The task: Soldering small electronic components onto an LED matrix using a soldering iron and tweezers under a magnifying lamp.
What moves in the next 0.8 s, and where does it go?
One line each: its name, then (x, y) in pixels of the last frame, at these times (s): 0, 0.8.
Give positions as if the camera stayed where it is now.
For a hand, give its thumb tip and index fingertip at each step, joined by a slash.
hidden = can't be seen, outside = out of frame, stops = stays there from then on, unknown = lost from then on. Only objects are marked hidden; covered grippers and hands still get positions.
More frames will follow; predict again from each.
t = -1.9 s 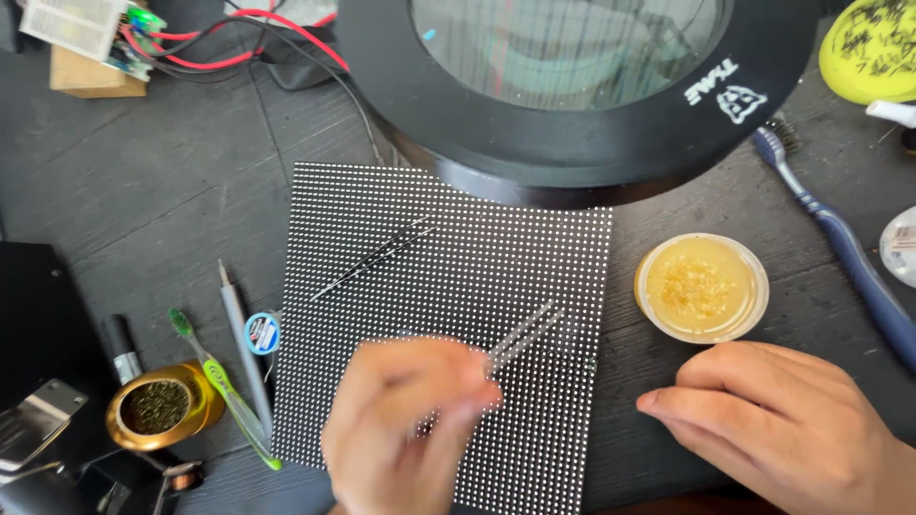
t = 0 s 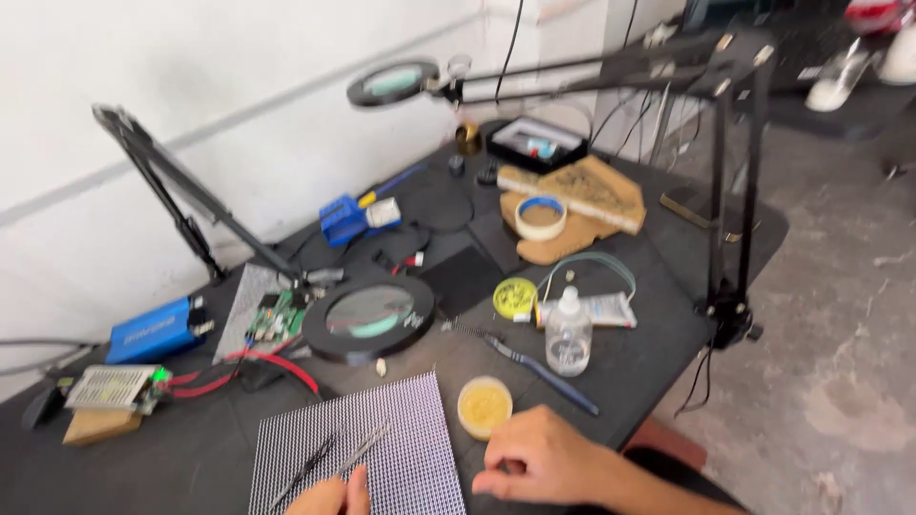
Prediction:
left hand: (363, 470)/outside outside
right hand: (474, 486)/(500, 475) (480, 439)/(494, 445)

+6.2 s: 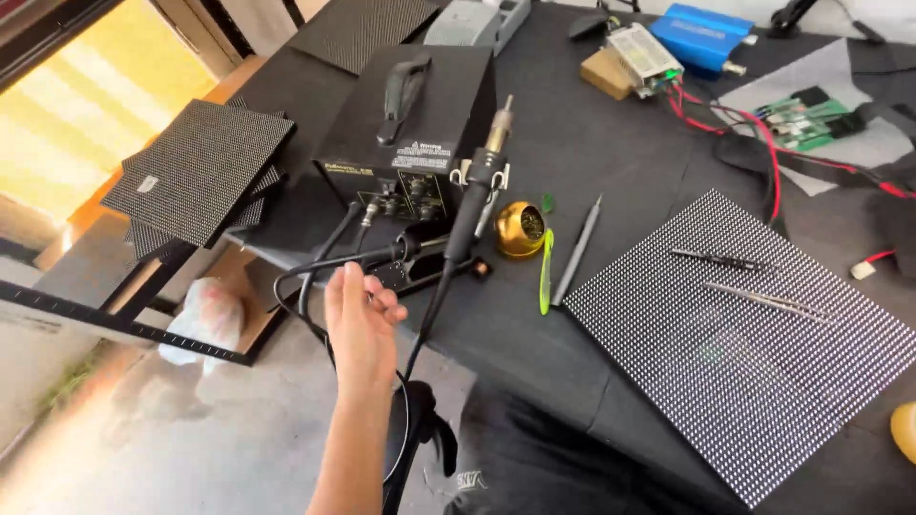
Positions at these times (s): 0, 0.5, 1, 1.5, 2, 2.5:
black-handled soldering iron: (384, 256) (346, 298) (816, 343) (826, 348) (780, 333) (740, 334)
left hand: (349, 267)/(355, 273) (344, 290)/(345, 271) (814, 335)/(791, 331) (806, 336)/(789, 334) (769, 327)/(751, 322) (733, 334)/(725, 322)

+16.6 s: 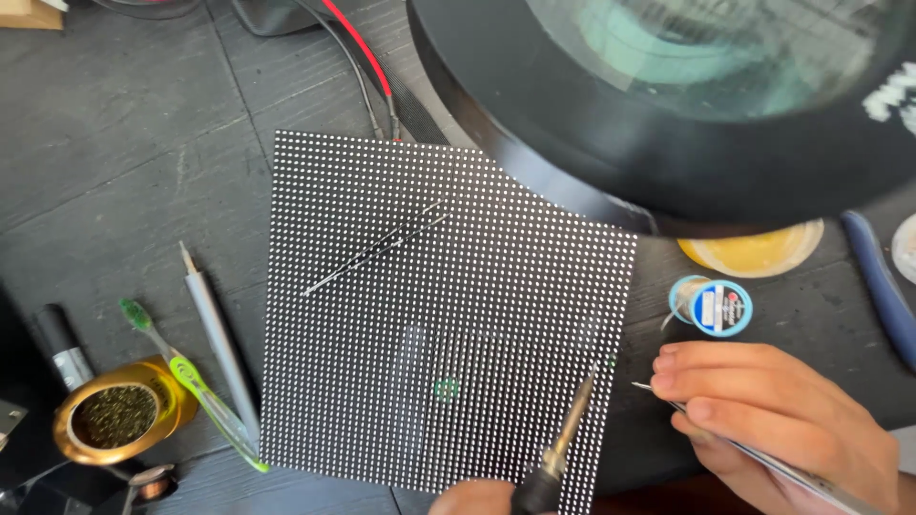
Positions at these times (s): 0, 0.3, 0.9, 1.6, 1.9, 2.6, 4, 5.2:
silver tweezers: (759, 456) (731, 442) (702, 389) stops
small blue solder spool: (713, 306) (713, 306) (713, 306) (713, 306) (717, 314) (609, 318) (634, 422) (116, 511)
right hand: (688, 434)/(694, 408) outside/(732, 482) outside outside outside outside outside outside

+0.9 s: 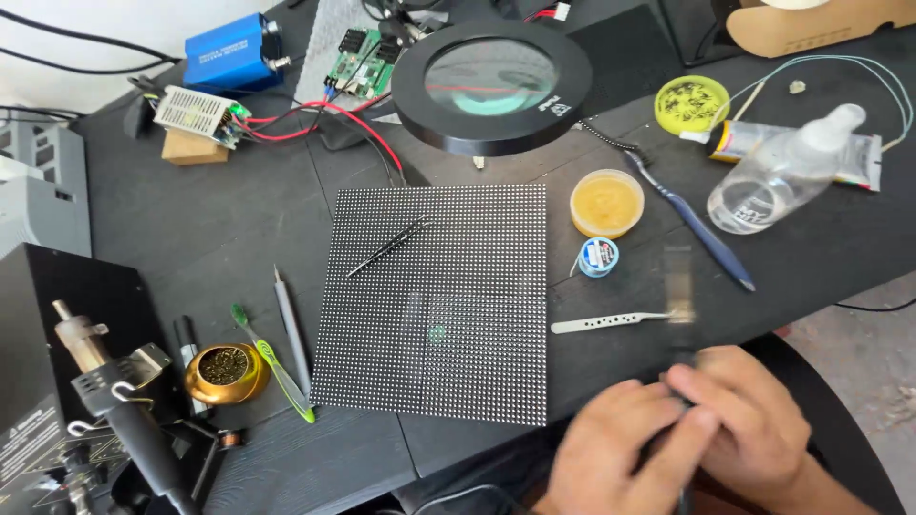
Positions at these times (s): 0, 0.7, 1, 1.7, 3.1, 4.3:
black-handled soldering iron: (683, 383) (754, 359) (752, 357) (665, 340) (651, 352) outside
small blue solder spool: (597, 257) (597, 257) (595, 254) (514, 246) (528, 294) (213, 407)
left hand: (694, 439)/(692, 421) (631, 304)/(604, 267) (622, 274)/(610, 228) (533, 242)/(526, 215) (508, 267)/(494, 255) (141, 480)/(127, 478)
right hand: (687, 408)/(686, 370) (767, 373)/(777, 351) (767, 367)/(768, 343) (695, 361)/(688, 337) (682, 388)/(676, 360) outside

